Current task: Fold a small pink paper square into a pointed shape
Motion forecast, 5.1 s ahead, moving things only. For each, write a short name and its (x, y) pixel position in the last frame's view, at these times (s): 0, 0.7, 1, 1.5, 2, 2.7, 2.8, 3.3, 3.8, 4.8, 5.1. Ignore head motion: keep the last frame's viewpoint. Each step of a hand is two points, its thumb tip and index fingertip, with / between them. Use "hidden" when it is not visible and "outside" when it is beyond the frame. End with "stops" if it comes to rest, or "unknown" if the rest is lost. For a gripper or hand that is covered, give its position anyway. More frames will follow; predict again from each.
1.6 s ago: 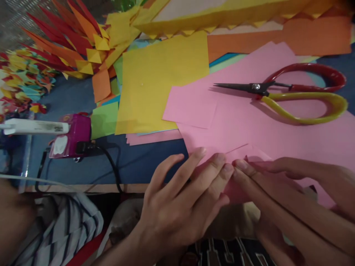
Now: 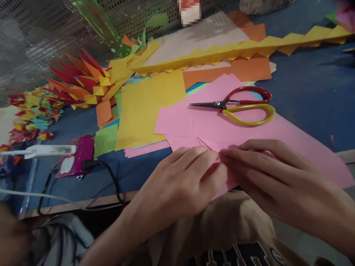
small folded pink paper: (215, 149) (215, 150) (214, 149) (216, 149) (218, 151) stops
left hand: (219, 174)/(220, 168) (215, 172)/(219, 168) (220, 181)/(224, 169) (222, 162)/(219, 164) (213, 164)/(217, 164) (224, 157)/(221, 159) (224, 156)/(222, 158) (218, 159)/(224, 161) (218, 162)/(225, 166) (217, 160)/(224, 160) (217, 156)/(226, 157)
right hand: (239, 176)/(225, 162) (240, 183)/(229, 176) (235, 176)/(226, 166) (237, 177)/(227, 167) (239, 179)/(228, 166) (251, 191)/(229, 175) (251, 192)/(229, 175) (246, 188)/(227, 173) (246, 193)/(234, 178) (251, 195)/(232, 175) (246, 211)/(241, 191)

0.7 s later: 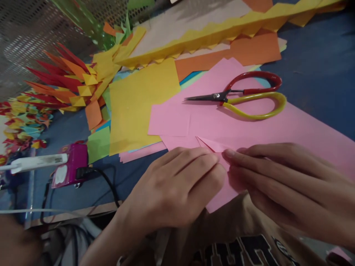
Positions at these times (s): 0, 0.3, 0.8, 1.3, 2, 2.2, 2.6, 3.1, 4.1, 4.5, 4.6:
small folded pink paper: (216, 149) (215, 149) (217, 149) (221, 151) (225, 150) stops
left hand: (218, 178)/(222, 171) (224, 189)/(228, 173) (225, 165)/(222, 166) (215, 167)/(219, 166) (227, 159)/(224, 161) (227, 158)/(225, 159) (221, 161)/(228, 163) (221, 165)/(228, 168) (219, 162)/(228, 161) (219, 158)/(229, 158) (222, 157)/(232, 156)
right hand: (246, 184)/(234, 178) (240, 177)/(230, 168) (242, 178)/(231, 169) (245, 180)/(233, 168) (259, 194)/(233, 177) (259, 195)/(233, 178) (254, 191)/(232, 176) (253, 194)/(239, 180) (258, 196)/(237, 177) (254, 215)/(249, 196) (251, 202)/(239, 188)

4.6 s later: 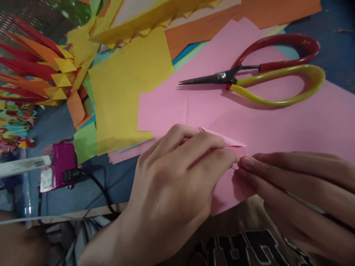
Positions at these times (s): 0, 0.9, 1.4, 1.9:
small folded pink paper: (229, 146) (225, 150) (223, 151) (233, 153)
left hand: (228, 158)/(242, 156) (211, 180)/(230, 168) (205, 173)/(233, 169) (237, 194)/(235, 178)
right hand: (262, 207)/(250, 195) (262, 195)/(241, 176) (266, 184)/(241, 175) (274, 201)/(248, 197)

